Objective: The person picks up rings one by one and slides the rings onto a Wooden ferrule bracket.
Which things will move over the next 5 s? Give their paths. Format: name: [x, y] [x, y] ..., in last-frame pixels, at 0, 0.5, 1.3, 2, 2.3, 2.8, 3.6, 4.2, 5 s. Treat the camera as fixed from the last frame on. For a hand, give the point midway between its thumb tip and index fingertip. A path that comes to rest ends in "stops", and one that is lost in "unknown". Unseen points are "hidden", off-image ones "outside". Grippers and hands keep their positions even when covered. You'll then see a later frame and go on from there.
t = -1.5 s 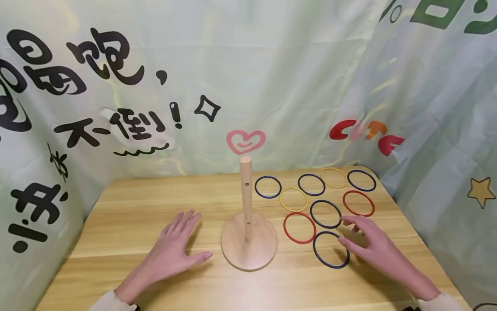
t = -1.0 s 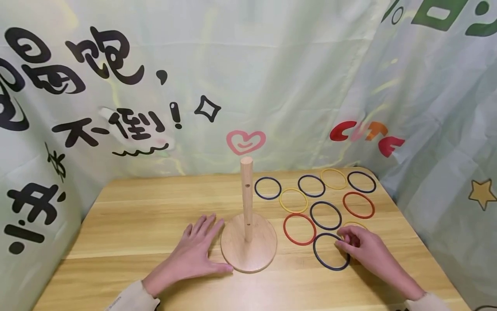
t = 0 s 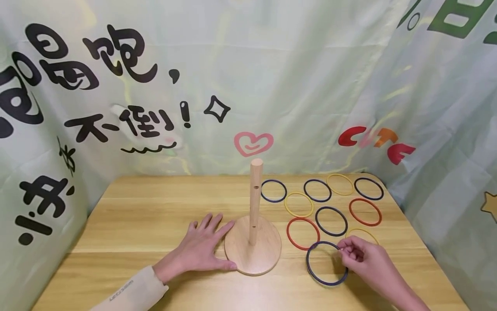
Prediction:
blue plastic ring: [327, 263] [315, 248] [286, 181] [258, 196] [254, 214] [251, 236] [254, 243] stops
red plastic ring: [303, 233] [303, 233] [303, 233] [303, 233] [303, 233] [303, 233] [303, 233] [306, 236] [296, 257]
right hand: [344, 253] [335, 233] [311, 170] [278, 186] [274, 205] [270, 229] [277, 236] [307, 248] [309, 265]

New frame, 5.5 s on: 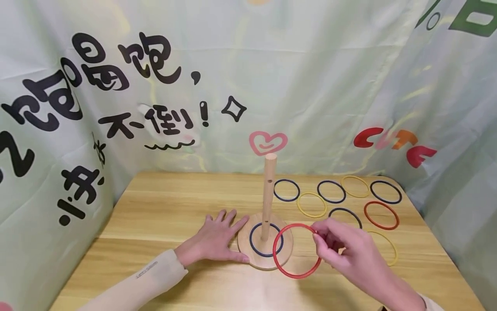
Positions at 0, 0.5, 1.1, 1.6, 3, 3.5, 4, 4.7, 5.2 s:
red plastic ring: [297, 251] [289, 194] [266, 179] [266, 206] [265, 239] stops
blue plastic ring: [345, 221] [345, 221] [345, 221] [345, 221] [345, 221] [345, 221] [345, 221] [340, 224] [319, 237]
right hand: [319, 241] [315, 185] [289, 171] [286, 201] [280, 232] [294, 226] [328, 222] [338, 237] [329, 245]

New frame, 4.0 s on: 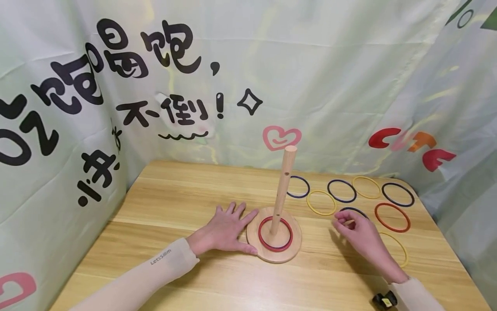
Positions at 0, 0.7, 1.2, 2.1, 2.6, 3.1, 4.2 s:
blue plastic ring: [354, 220] [351, 223] [330, 235] [312, 223] [306, 176] [288, 186] [278, 234]
right hand: [339, 221] [347, 236] [339, 243] [332, 213] [329, 167] [307, 179] [296, 229]

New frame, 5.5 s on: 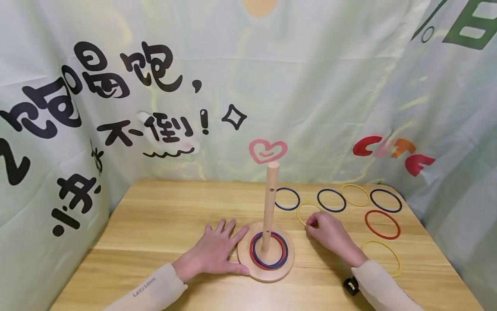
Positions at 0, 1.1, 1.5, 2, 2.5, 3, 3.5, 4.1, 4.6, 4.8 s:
yellow plastic ring: [311, 216] [312, 224] [301, 242] [294, 210] [276, 181] [275, 198] [273, 229] [270, 246] stops
right hand: [312, 229] [318, 230] [319, 230] [319, 196] [301, 168] [297, 189] [292, 222] [288, 238] [288, 239] [291, 237]

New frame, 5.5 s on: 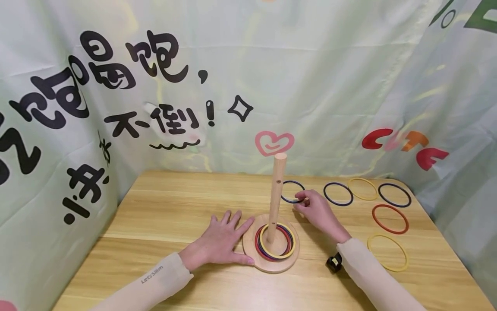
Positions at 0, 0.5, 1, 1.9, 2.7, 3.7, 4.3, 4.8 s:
blue plastic ring: [292, 192] [297, 199] [305, 207] [313, 240] [302, 205] [288, 175] [278, 200] [278, 222]
right hand: [299, 202] [302, 211] [309, 216] [324, 228] [325, 194] [308, 165] [296, 193] [296, 215]

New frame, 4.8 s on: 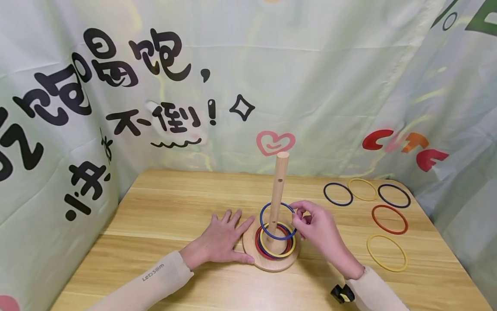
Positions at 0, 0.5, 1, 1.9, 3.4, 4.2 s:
blue plastic ring: [279, 221] [277, 236] [277, 240] stops
yellow plastic ring: [387, 253] [387, 253] [387, 253] [387, 253] [358, 241] [321, 255]
right hand: [296, 214] [295, 228] [294, 231] [345, 234] [361, 251] [341, 245]

